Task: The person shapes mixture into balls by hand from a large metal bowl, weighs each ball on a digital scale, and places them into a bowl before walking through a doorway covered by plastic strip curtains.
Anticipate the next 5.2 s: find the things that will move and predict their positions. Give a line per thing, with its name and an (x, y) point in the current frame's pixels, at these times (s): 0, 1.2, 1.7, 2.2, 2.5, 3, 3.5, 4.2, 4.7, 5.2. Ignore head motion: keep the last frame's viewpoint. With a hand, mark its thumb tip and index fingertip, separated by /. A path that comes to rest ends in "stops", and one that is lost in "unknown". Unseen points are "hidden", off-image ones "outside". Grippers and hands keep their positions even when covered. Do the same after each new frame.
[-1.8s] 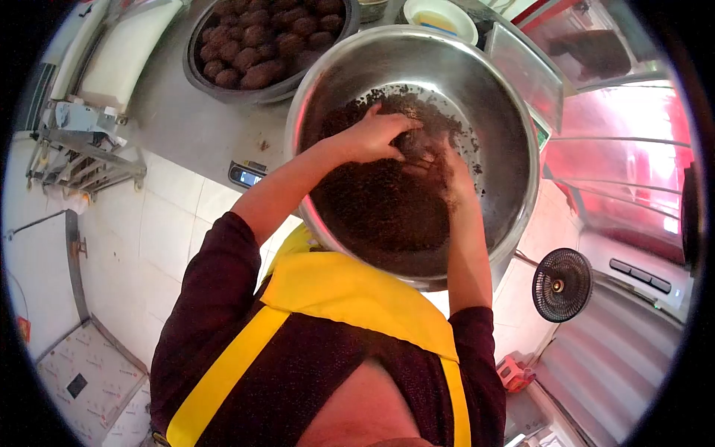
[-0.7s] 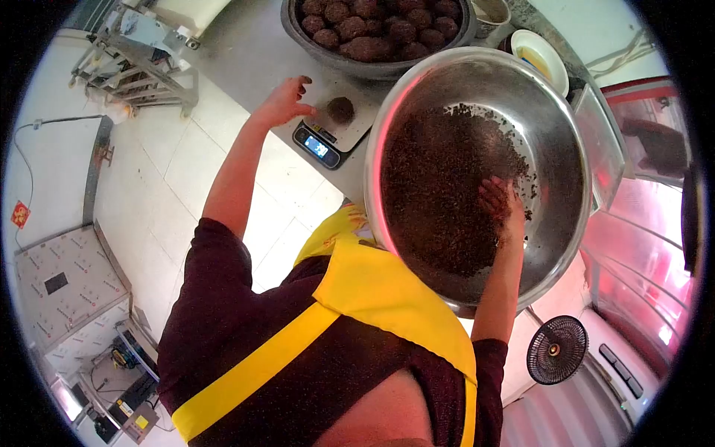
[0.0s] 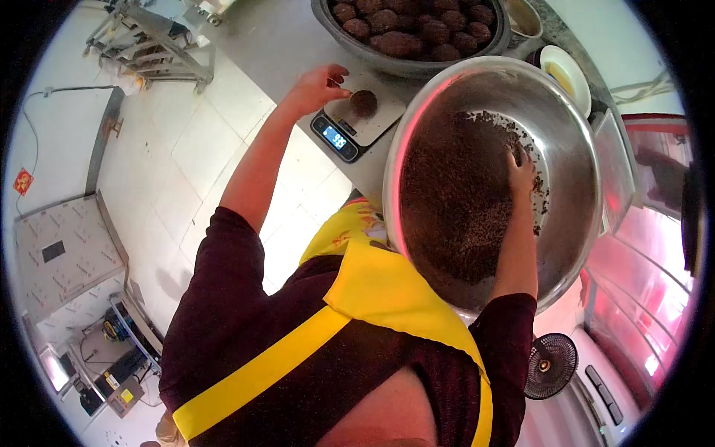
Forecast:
dark brown mixture ball: (363, 104) (430, 17) hidden hidden hidden hidden hidden hidden hidden hidden
left hand: (348, 94)/(345, 72) (431, 25)/outside (502, 132)/(504, 121) (498, 185)/(497, 176) (492, 179)/(494, 182) (502, 160)/(516, 171) (517, 153)/(513, 160) (508, 152)/(502, 167) (506, 147)/(516, 170) (509, 153)/(510, 174)
right hand: (504, 152)/(520, 146) (486, 212)/(499, 202) (515, 159)/(522, 158) (506, 190)/(503, 181) (506, 183)/(500, 171) (514, 179)/(508, 164) (537, 184)/(527, 167) (509, 185)/(508, 164) (504, 185)/(513, 161) (510, 187)/(516, 168)

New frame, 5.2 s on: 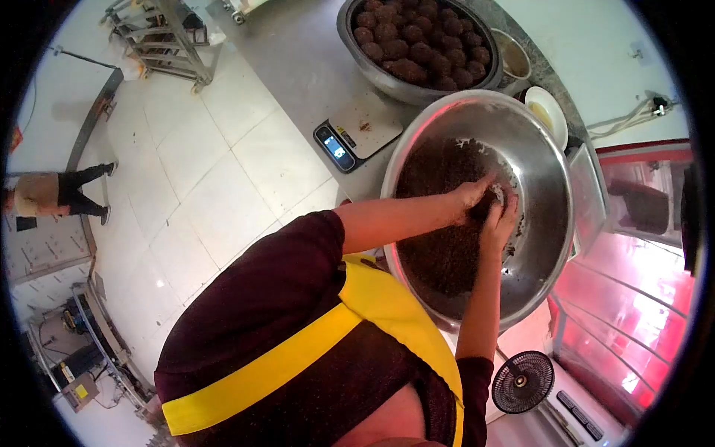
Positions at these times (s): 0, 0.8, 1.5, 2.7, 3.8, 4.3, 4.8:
dark brown mixture ball: (487, 201) (494, 197) hidden (492, 193) (492, 214) (443, 134) (363, 123)
left hand: (494, 170)/(492, 192) (499, 169)/(498, 191) (500, 177)/(501, 196) (498, 167)/(501, 182) (477, 218)/(504, 198) (435, 155)/(447, 117) (350, 127)/(366, 103)
right hand: (494, 197)/(500, 182) (493, 194)/(504, 180) (497, 196)/(501, 181) (489, 190)/(504, 173) (511, 213)/(495, 207) (499, 222)/(502, 222) (487, 218)/(487, 217)

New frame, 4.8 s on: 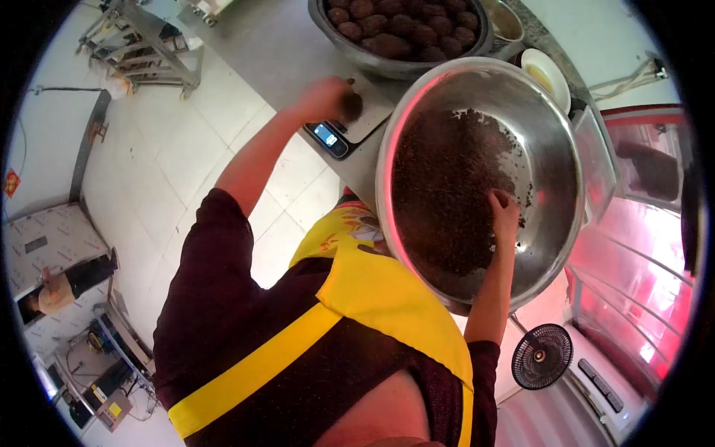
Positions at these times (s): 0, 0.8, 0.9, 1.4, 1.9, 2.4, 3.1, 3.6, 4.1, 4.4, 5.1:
dark brown mixture ball: (350, 106) (344, 106) (346, 105) (373, 109) (461, 180) (455, 179) (500, 184) (421, 122) (348, 108) stops
left hand: (337, 113)/(351, 85) (340, 96)/(341, 70) (345, 102)/(347, 75) (378, 116)/(382, 96) (466, 156)/(463, 157) (464, 145)/(468, 163) (510, 190)/(511, 158) (423, 150)/(430, 105) (337, 101)/(341, 67) (319, 76)/(323, 46) (344, 123)/(356, 91)
right hand: (492, 193)/(493, 191) (488, 194)/(489, 192) (488, 194)/(488, 192) (482, 187)/(482, 177) (465, 192)/(472, 172) (484, 180)/(488, 168) (504, 179)/(505, 162) (520, 207)/(518, 193) (502, 215)/(508, 205) (490, 199)/(511, 182) (475, 204)/(488, 194)

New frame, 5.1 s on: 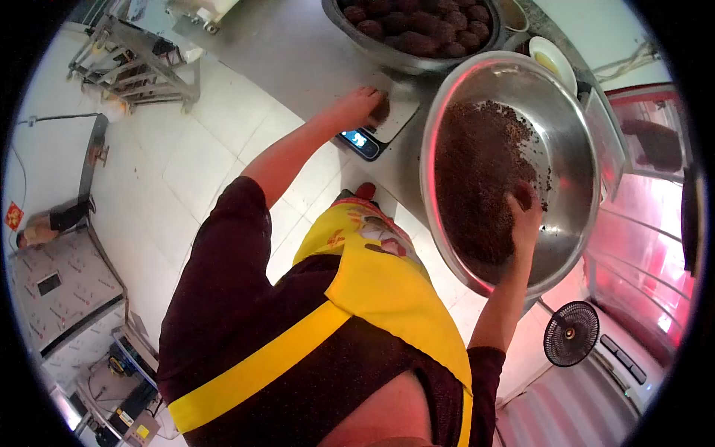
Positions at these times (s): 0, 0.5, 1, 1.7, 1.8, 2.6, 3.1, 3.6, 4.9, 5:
dark brown mixture ball: (378, 110) (499, 184) (517, 179) hidden hidden (549, 115) outside hidden hidden hidden
left hand: (375, 123)/(384, 90) (508, 164)/(519, 165) (529, 157)/(535, 173) (555, 135)/(558, 154) (559, 132)/(562, 147) (565, 108)/(558, 112) outside (543, 206)/(572, 215) (619, 371)/(630, 347) (630, 380)/(641, 359)
right hand: (511, 194)/(520, 183) (521, 199)/(528, 178) (536, 196)/(541, 188) (552, 149)/(557, 138) (551, 146)/(556, 136) (552, 117)/(563, 109) (565, 173)/(560, 168) (580, 212)/(563, 189) (537, 392)/(540, 381) (551, 393)/(552, 382)

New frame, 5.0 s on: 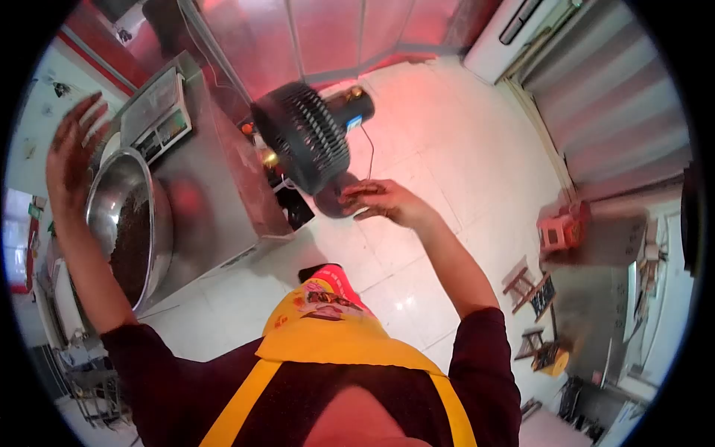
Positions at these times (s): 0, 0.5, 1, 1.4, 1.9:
clear plastic curtain strip: (330, 34) (330, 34) (330, 34) outside outside
clear plastic curtain strip: (384, 27) (384, 27) (384, 27) (384, 27) outside
left hand: (79, 118)/(90, 98) outside outside outside outside
right hand: (362, 198)/(346, 191) (533, 152)/(524, 155) (465, 20)/(460, 26) outside outside

